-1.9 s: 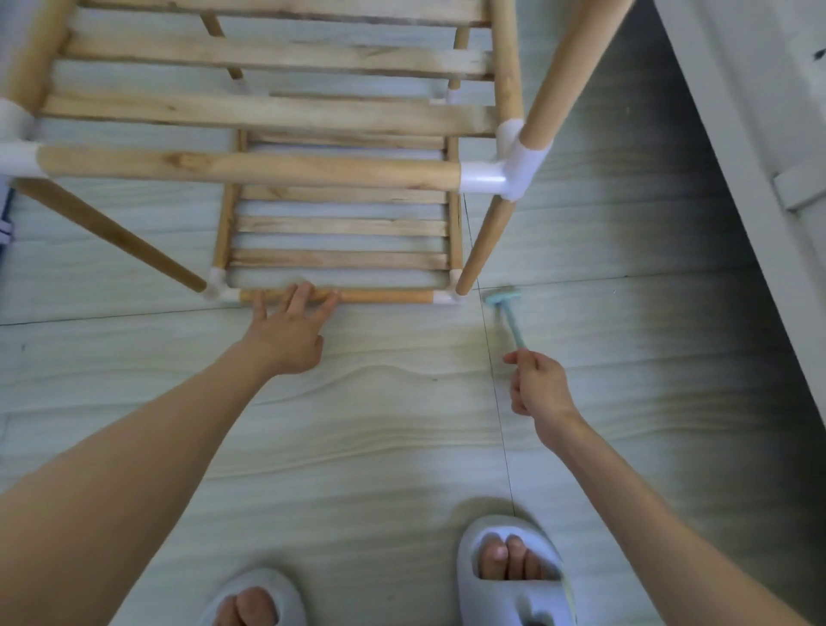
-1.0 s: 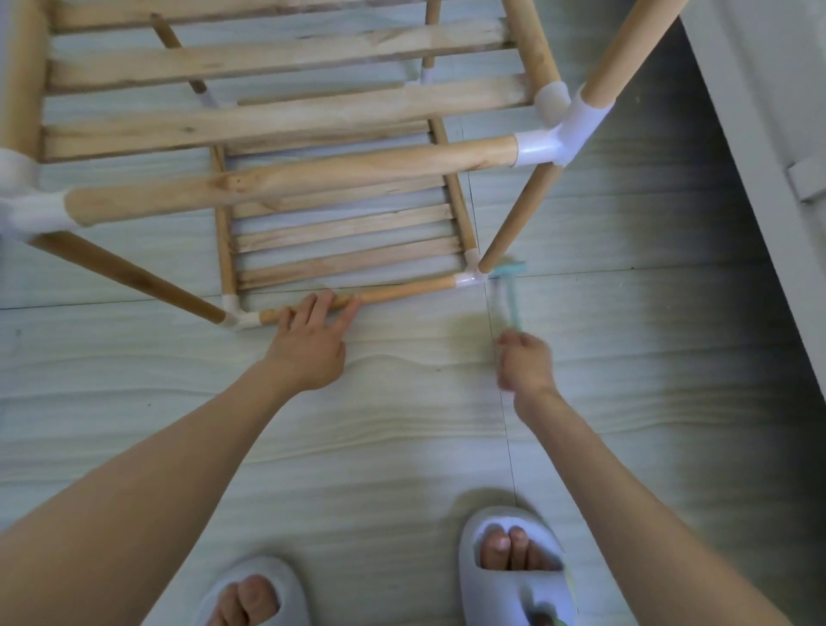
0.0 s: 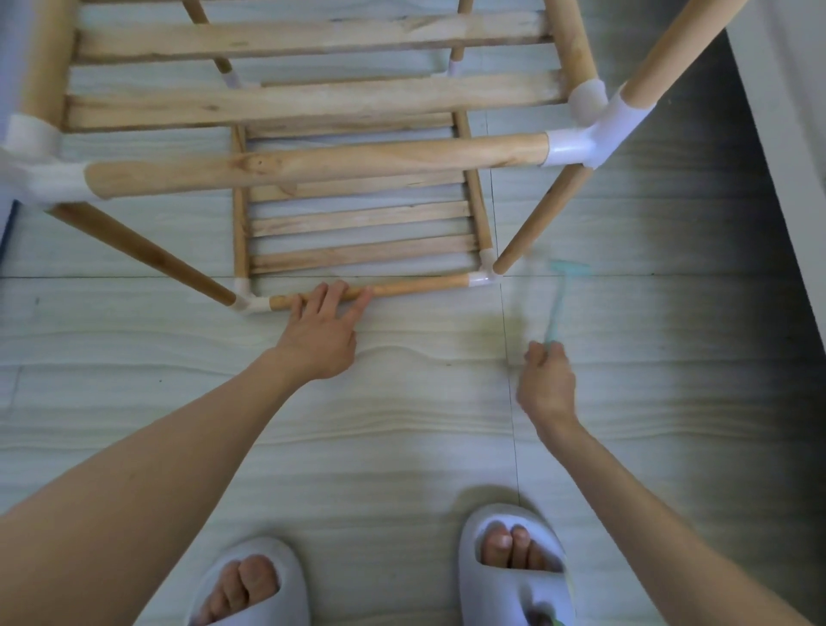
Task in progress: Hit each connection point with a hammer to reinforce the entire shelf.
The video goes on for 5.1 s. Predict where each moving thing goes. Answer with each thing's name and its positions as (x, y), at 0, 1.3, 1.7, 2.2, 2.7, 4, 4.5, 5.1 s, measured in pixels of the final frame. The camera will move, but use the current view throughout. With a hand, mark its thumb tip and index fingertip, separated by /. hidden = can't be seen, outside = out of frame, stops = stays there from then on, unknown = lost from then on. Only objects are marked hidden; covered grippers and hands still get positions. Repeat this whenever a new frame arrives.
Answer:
wooden slatted shelf: (338, 155) (349, 149) (377, 113) (392, 109) (387, 113) (317, 154) stops
small teal hammer: (563, 288) (554, 247) (559, 171) (546, 261) (495, 301) (517, 319) (501, 324) (598, 332)
left hand: (350, 327)/(364, 281) (202, 341)/(196, 315) (318, 293)/(315, 278) (436, 292)/(420, 289) (388, 294)/(379, 254) (355, 331)/(359, 285) stops
right hand: (544, 346)/(531, 353) (511, 270)/(495, 260) (516, 226)/(498, 230) (526, 322)/(524, 307) (505, 351)/(484, 350) (534, 367)/(517, 373) (515, 372)/(500, 382) (542, 374)/(529, 377)

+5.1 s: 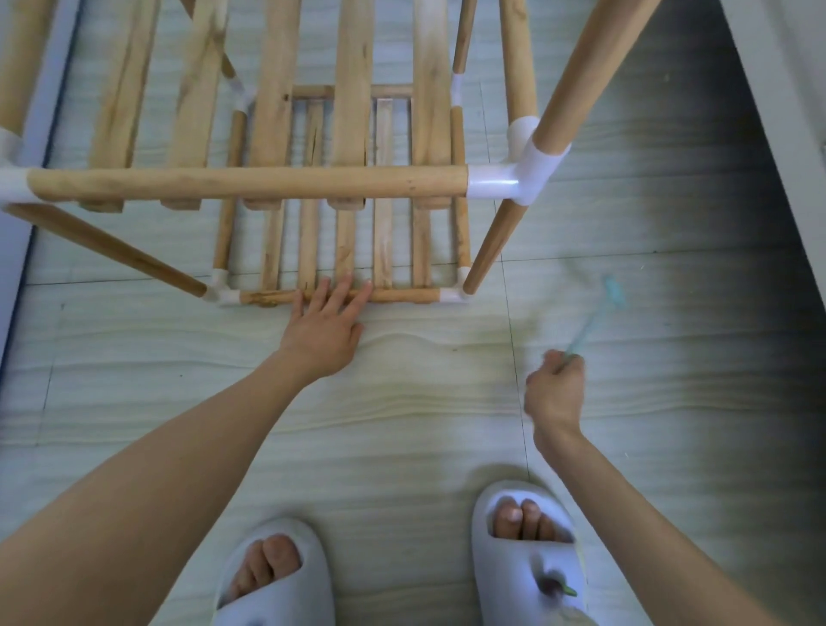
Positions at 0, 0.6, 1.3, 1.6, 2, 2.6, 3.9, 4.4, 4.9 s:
wooden slatted shelf: (316, 155) (315, 156) (339, 176) (342, 176) (348, 173) (338, 145) (337, 145) (336, 143) (344, 139)
small teal hammer: (600, 310) (588, 276) (583, 297) (548, 271) (478, 281) (471, 243) (500, 330) (483, 312) (536, 272)
left hand: (359, 318)/(366, 277) (312, 291)/(307, 269) (377, 309)/(349, 272) (375, 308)/(345, 281) (339, 358)/(346, 331) (301, 363)/(314, 342) (346, 319)/(370, 268) (353, 307)/(362, 266) (325, 301)/(340, 260)
right hand: (546, 354)/(534, 358) (570, 340)/(553, 338) (528, 326)/(518, 325) (502, 305)/(483, 301) (451, 318)/(433, 324) (453, 295)/(433, 299) (475, 388)/(461, 381) (468, 363)/(458, 374) (486, 282)/(479, 282)

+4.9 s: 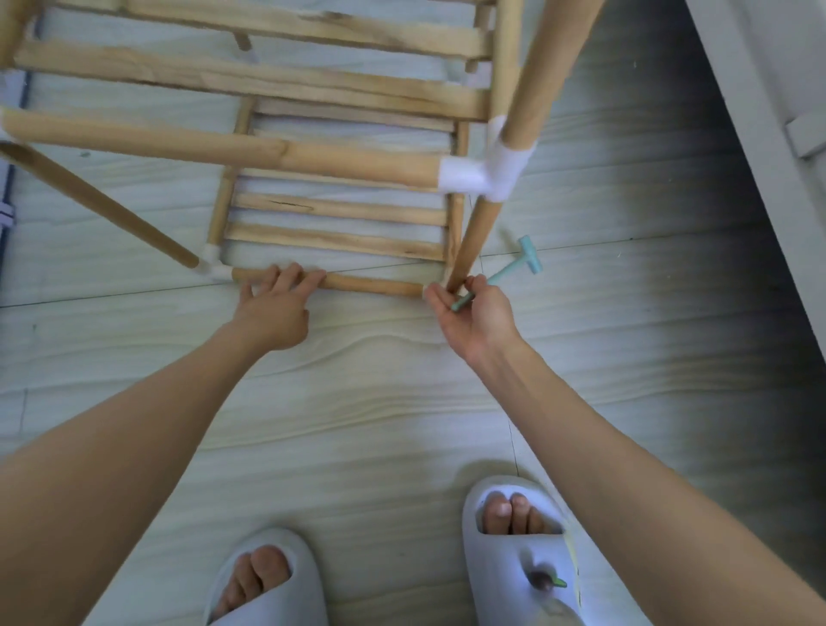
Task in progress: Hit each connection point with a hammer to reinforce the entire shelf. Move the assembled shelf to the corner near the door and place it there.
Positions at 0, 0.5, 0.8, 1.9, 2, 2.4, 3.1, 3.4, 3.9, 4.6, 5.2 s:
wooden slatted shelf: (310, 142) (377, 155) (370, 152) (362, 133) (360, 137) (360, 136) (254, 157) (254, 157) (254, 157) (254, 157) outside
small teal hammer: (511, 266) (528, 268) (527, 254) (464, 338) (529, 327) (453, 344) (118, 372) outside outside hidden hidden
wooden rod: hidden (91, 208) (87, 196) (444, 89) (439, 92) (454, 91) hidden hidden hidden hidden hidden
left hand: (304, 306)/(317, 264) (375, 340)/(386, 291) (364, 345)/(379, 306) (377, 325)/(392, 278) (374, 327)/(391, 279) (386, 340)/(390, 294) (208, 372)/(218, 353) (47, 498)/(70, 493) (8, 542)/outside outside unknown
right hand: (463, 278)/(455, 278) (502, 307)/(490, 300) (495, 291)/(484, 287) (457, 392)/(449, 394) (477, 384)/(466, 379) (433, 397)/(420, 410) (224, 383)/(244, 392) (206, 453)/(209, 423) (243, 440)/(229, 412) unknown

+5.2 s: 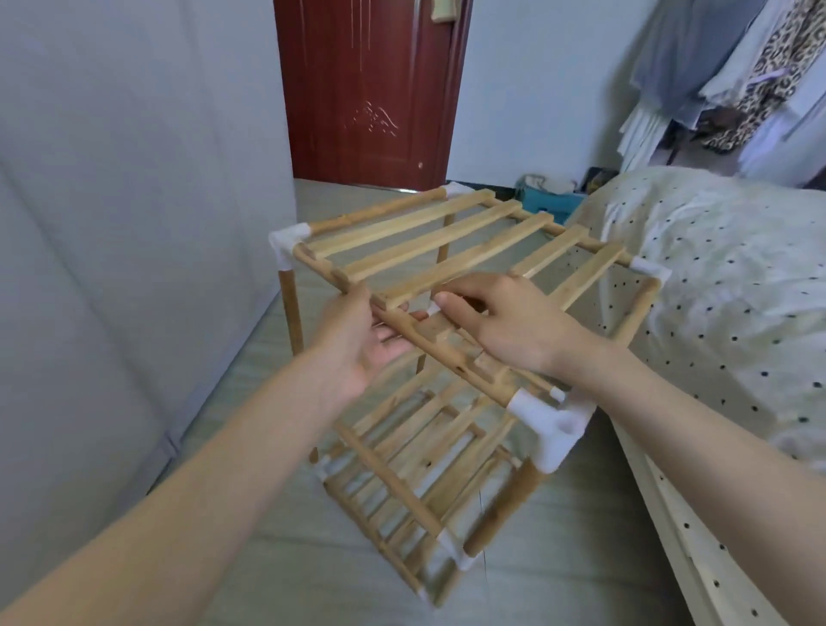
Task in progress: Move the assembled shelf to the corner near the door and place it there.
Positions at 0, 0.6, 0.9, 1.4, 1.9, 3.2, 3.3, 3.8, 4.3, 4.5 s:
wooden slatted shelf: (452, 355) (406, 401) (392, 417) (415, 379) (432, 358) (479, 405) stops
wooden rod: (506, 506) (291, 519) (201, 525) (134, 549) (79, 569) (79, 569) (79, 569) (79, 569) (99, 602) (137, 620)
wooden rod: (293, 316) (295, 258) (307, 267) hidden hidden (336, 413) stops
left hand: (373, 293)/(392, 291) (236, 252)/(260, 254) (232, 220)/(263, 236) (265, 163)/(282, 175) (312, 176)/(330, 178) (233, 261)/(250, 286) (164, 320)/(190, 341) outside outside/(108, 575) (142, 625)/(144, 599)
right hand: (436, 288)/(424, 303) (529, 259)/(534, 282) (536, 266)/(534, 270) (567, 174)/(564, 167) (554, 193)/(544, 202) (450, 169)/(434, 183) (368, 210)/(346, 214) (248, 499)/(246, 496) (261, 571)/(251, 541) (272, 579)/(259, 552)

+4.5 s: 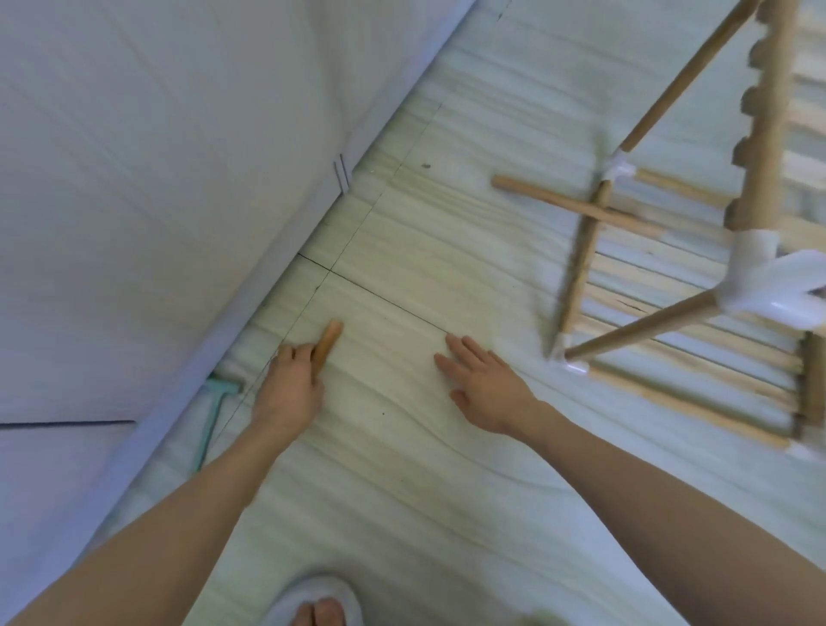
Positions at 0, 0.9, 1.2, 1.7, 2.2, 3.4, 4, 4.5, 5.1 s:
wooden slatted shelf: (723, 245) outside outside outside hidden hidden hidden hidden outside
wooden rod: (310, 368) outside outside hidden hidden hidden hidden hidden outside
right hand: (453, 385)/(438, 347) (778, 299)/(770, 241) (776, 304)/(757, 256) outside unknown

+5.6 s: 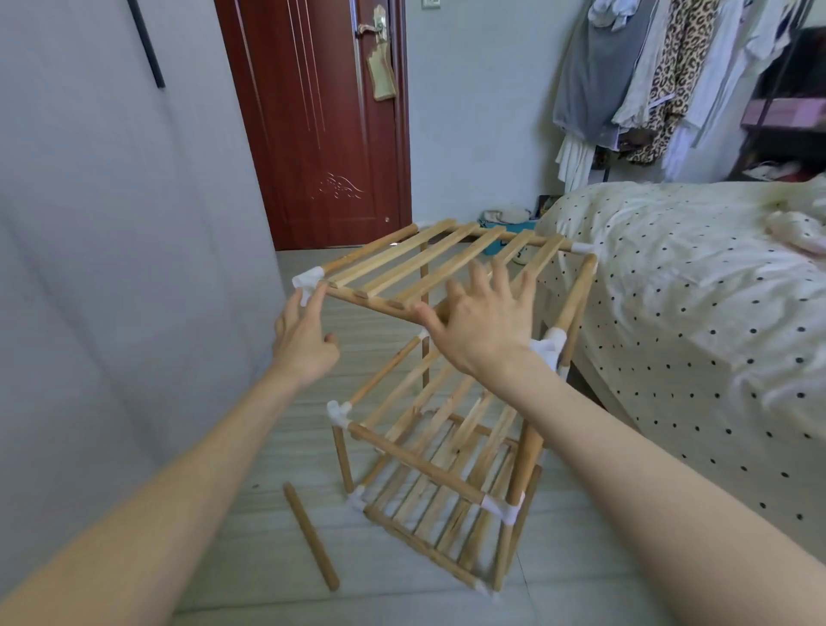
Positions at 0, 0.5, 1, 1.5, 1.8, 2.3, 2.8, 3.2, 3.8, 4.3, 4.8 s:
wooden slatted shelf: (439, 394) (479, 403) (360, 496) (360, 496) (360, 496) (360, 496) (360, 496) (468, 407) (434, 459) (444, 475) (447, 478)
wooden rod: (527, 458) (617, 445) (640, 424) (640, 424) (640, 424) (640, 424) (640, 424) (640, 424) (583, 366) (581, 377) (582, 373)
wooden rod: (311, 536) (311, 536) (311, 536) (229, 568) (222, 571) (232, 575) (402, 455) (371, 437) (390, 590) outside outside
left hand: (328, 334)/(321, 281) (341, 337)/(353, 303) (291, 452)/(296, 399) outside outside (286, 517)/(288, 497) (331, 497)/(340, 466) (369, 512)/(376, 469) (299, 506)/(325, 497) (357, 411)/(380, 426) (358, 403)/(383, 412)
right hand: (416, 300)/(452, 292) (502, 316)/(525, 334) (382, 490)/(379, 444) (258, 590)/(279, 576) (264, 596)/(276, 591) (290, 583)/(295, 562) (386, 441)/(385, 434) (371, 447)/(377, 446) (386, 564)/(389, 556) (369, 500)/(371, 506) (349, 516)/(358, 518)

